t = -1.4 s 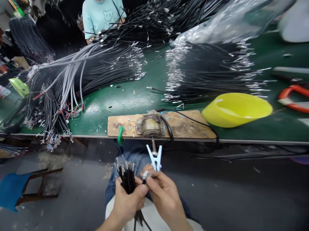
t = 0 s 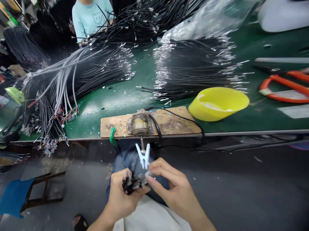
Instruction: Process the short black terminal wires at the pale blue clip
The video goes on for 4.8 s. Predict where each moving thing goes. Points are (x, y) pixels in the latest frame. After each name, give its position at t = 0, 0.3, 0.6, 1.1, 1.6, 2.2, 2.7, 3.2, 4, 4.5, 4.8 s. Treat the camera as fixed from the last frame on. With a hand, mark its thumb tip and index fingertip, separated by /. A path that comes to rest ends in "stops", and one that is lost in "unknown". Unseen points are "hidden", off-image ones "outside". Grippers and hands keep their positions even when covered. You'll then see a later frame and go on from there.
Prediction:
bundle of short black wires: (130, 184) (129, 185) (124, 183) (125, 181) (119, 181) (122, 170) (120, 178) (131, 199) (130, 185) (125, 177) (128, 178)
left hand: (151, 190)/(138, 195) (152, 193)/(139, 198) (142, 183)/(137, 187) (137, 177)/(136, 183) (145, 185)/(140, 184) (142, 173)/(141, 174) (139, 179)/(138, 174) (151, 202)/(145, 204) (140, 179)/(135, 179) (137, 174)/(138, 186) (140, 175)/(138, 182)
right hand: (146, 174)/(151, 182) (146, 173)/(150, 179) (142, 180)/(145, 173) (143, 179)/(143, 180) (146, 149)/(138, 156) (146, 142)/(133, 152) (148, 160)/(148, 172) (135, 187)/(140, 198) (144, 174)/(147, 183) (148, 178)/(140, 174) (144, 173)/(145, 180)

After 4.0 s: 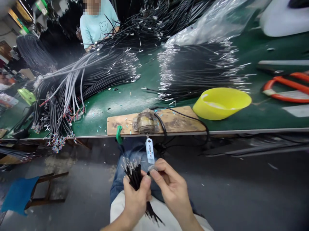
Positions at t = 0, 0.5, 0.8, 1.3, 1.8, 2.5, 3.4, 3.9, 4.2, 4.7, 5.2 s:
bundle of short black wires: (136, 180) (131, 172) (134, 173) (130, 175) (130, 176) (122, 173) (125, 176) (126, 176) (126, 178) (127, 188) (124, 174)
left hand: (146, 173)/(140, 175) (143, 167)/(144, 180) (146, 169)/(143, 178) (140, 166)/(136, 172) (143, 175)/(144, 181) (145, 173)/(142, 174) (139, 175)/(137, 182) (138, 176)/(138, 185) (141, 181)/(137, 184) (148, 188)/(139, 189) (136, 173)/(136, 182)
right hand: (150, 168)/(153, 178) (154, 172)/(146, 169) (150, 168)/(151, 174) (152, 177)/(149, 182) (149, 173)/(151, 185) (151, 137)/(147, 150) (147, 172)/(144, 173) (149, 176)/(148, 166) (152, 179)/(149, 175) (148, 173)/(151, 182) (143, 174)/(142, 173)

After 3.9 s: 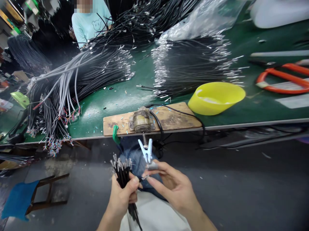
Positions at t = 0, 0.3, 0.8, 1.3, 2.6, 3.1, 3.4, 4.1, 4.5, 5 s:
bundle of short black wires: (124, 178) (125, 180) (126, 190) (122, 175) (124, 169) (125, 170) (126, 177) (138, 189) (137, 186) (134, 183)
left hand: (136, 177)/(137, 186) (139, 182)/(136, 185) (147, 189)/(138, 190) (134, 174)/(135, 182) (146, 170)/(141, 173) (146, 173)/(142, 175) (146, 180)/(143, 182) (155, 194)/(150, 199) (151, 186)/(143, 196) (148, 185)/(143, 185)
right hand: (147, 176)/(146, 166) (151, 179)/(148, 175) (146, 174)/(150, 183) (141, 175)/(140, 173) (147, 135)/(138, 142) (156, 139)/(144, 147) (156, 164)/(148, 170) (146, 180)/(148, 185) (146, 177)/(145, 181) (145, 173)/(147, 180)

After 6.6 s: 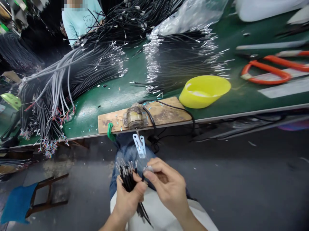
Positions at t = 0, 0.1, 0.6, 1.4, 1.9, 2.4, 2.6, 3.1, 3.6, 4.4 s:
bundle of short black wires: (129, 181) (128, 179) (124, 176) (126, 174) (124, 176) (123, 173) (123, 171) (123, 182) (129, 174) (123, 174)
left hand: (144, 180)/(138, 184) (141, 175)/(139, 182) (140, 173)/(138, 175) (136, 171)/(140, 180) (138, 173)/(135, 178) (133, 168)/(136, 178) (135, 167)/(137, 179) (143, 175)/(145, 181) (137, 169)/(141, 168) (137, 171)/(137, 170)
right hand: (144, 168)/(147, 178) (146, 168)/(146, 176) (146, 162)/(148, 169) (147, 165)/(146, 164) (141, 166)/(139, 165) (140, 165)/(138, 166) (141, 167)/(141, 174) (144, 142)/(148, 153) (133, 133)/(136, 144) (151, 149)/(157, 165)

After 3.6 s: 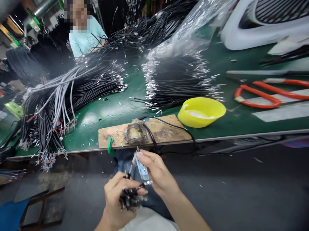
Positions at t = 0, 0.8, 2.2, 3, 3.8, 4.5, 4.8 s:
bundle of short black wires: (130, 197) (123, 195) (130, 196) (124, 190) (124, 189) (122, 198) (126, 200)
left hand: (139, 191)/(143, 190) (138, 193)/(139, 191) (139, 194)/(136, 201) (145, 197)/(143, 200) (145, 188)/(139, 190) (138, 194)/(136, 190) (140, 196)/(139, 188)
right hand: (135, 152)/(138, 163) (152, 169)/(160, 187) (143, 187)/(144, 202) (147, 192)/(145, 194) (137, 153)/(142, 165) (150, 174)/(155, 188) (141, 186)/(144, 191)

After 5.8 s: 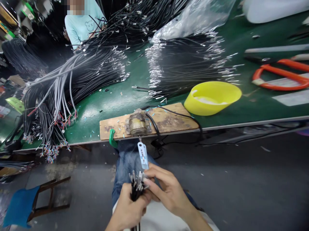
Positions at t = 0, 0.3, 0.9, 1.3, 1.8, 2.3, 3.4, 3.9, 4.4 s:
bundle of short black wires: (137, 189) (129, 184) (129, 180) (128, 186) (121, 181) (121, 181) (122, 178) (120, 177) (115, 175)
left hand: (148, 188)/(143, 193) (140, 176)/(139, 183) (138, 175)/(138, 188) (143, 182)/(136, 182) (135, 174)/(138, 182) (140, 182)/(139, 183) (134, 174)/(136, 182) (141, 185)/(139, 185) (137, 173)/(135, 175)
right hand: (143, 176)/(144, 185) (147, 169)/(149, 182) (147, 170)/(142, 172) (144, 171)/(147, 181) (152, 172)/(151, 176) (142, 165)/(142, 171) (138, 175)/(139, 179) (144, 167)/(144, 171) (141, 141)/(134, 150)

